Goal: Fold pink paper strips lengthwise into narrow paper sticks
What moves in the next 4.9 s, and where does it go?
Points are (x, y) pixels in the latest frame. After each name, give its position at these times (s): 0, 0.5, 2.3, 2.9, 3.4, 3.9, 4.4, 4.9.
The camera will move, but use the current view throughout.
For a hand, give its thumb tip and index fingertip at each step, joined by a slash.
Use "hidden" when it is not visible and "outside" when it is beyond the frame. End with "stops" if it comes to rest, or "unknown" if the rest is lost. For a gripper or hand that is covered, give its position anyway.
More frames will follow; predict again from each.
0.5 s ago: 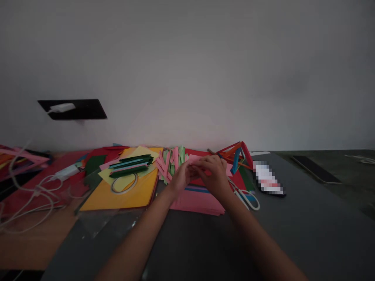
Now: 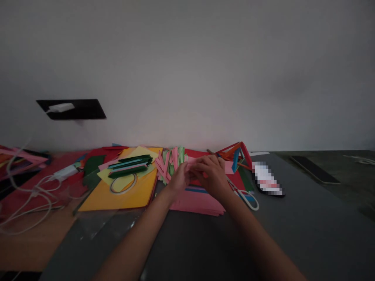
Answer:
pink paper strip: (209, 164) (204, 158) (212, 159) (213, 158) (209, 156) (205, 156) (205, 155) (201, 157)
left hand: (191, 162)/(199, 164) (197, 165)/(202, 162) stops
right hand: (193, 171)/(191, 170) (198, 163)/(198, 164) (201, 163)/(199, 169) (201, 164)/(201, 171) (205, 162)/(202, 170) (203, 162)/(202, 170) (206, 160)/(204, 170) (206, 159)/(206, 170)

